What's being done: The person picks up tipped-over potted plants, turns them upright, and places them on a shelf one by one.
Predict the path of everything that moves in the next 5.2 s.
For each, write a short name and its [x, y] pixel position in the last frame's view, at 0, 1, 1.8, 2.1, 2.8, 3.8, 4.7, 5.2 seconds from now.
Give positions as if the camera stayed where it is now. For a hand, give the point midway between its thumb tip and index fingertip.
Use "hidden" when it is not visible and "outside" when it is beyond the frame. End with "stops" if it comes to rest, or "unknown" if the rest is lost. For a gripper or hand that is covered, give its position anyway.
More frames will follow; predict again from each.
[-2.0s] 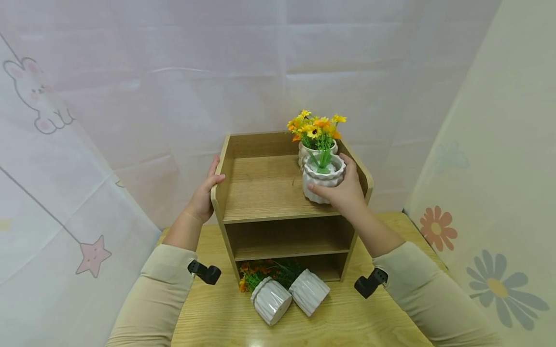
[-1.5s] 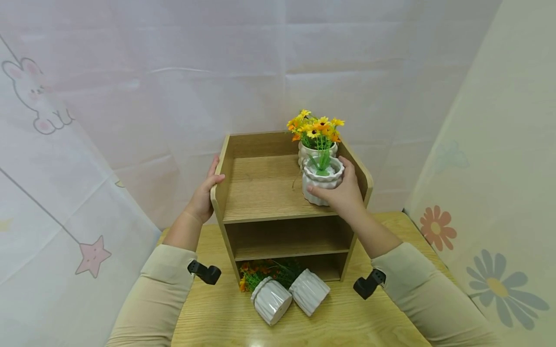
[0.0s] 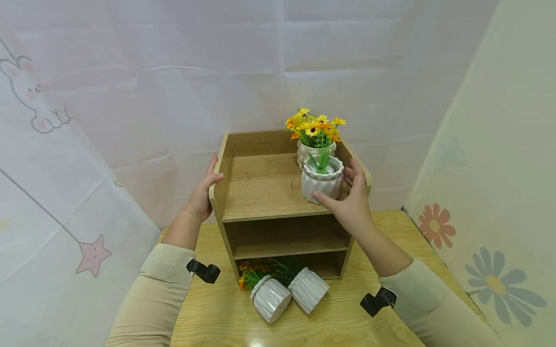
right hand: [340, 175] [339, 207] [323, 243] [320, 252] [311, 277] [306, 283] [310, 285] [316, 289]

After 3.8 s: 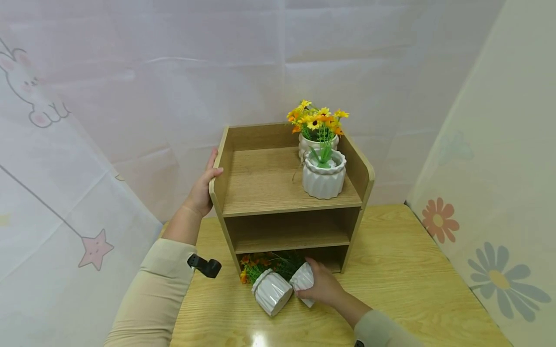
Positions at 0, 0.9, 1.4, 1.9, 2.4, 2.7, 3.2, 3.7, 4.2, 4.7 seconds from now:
white ribbed pot with small red flowers and long grass: [305, 283] [308, 284] [313, 287] [317, 290] [320, 294] [324, 296] [328, 300] [331, 305] stops
right hand: [307, 278] [312, 280] [317, 284] [323, 287] [327, 292] [331, 294] [336, 299] [337, 302] stops

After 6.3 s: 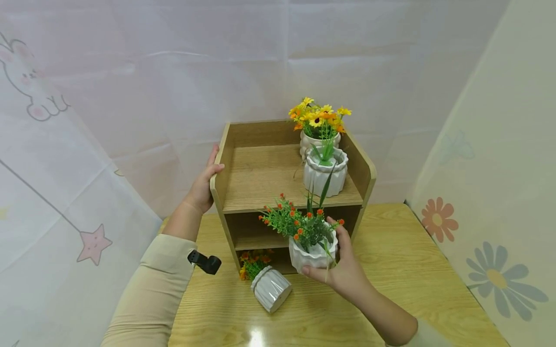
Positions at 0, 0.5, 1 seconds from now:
white ribbed pot with small red flowers and long grass: [313, 251] [302, 220] [284, 192]
right hand: [320, 244] [310, 211] [295, 184]

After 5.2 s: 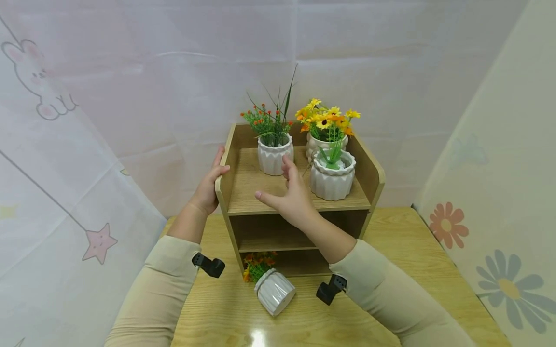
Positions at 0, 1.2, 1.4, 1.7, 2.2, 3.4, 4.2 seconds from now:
right hand: [276, 173] [272, 250] [273, 259] [274, 270] [276, 280] [274, 285] [279, 290]

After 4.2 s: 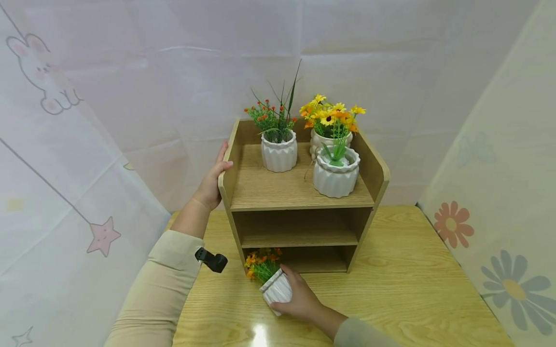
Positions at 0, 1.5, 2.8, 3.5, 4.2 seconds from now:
white ribbed pot with orange and yellow flowers: [278, 291] [287, 299] [298, 311] [302, 315] [302, 315]
right hand: [281, 286] [294, 298] [306, 307] [309, 313] [310, 312]

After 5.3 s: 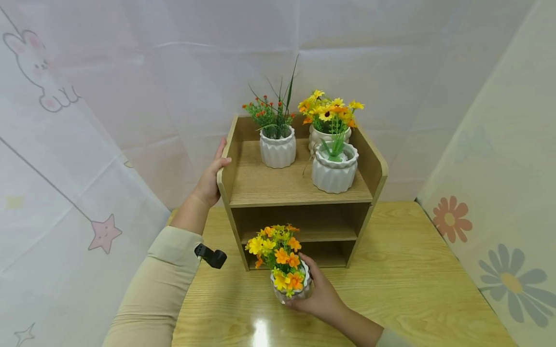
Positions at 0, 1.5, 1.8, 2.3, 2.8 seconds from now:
white ribbed pot with orange and yellow flowers: [291, 282] [276, 199] [275, 187] [276, 176] [275, 173]
right hand: [297, 280] [281, 189] [281, 175] [282, 165] [281, 164]

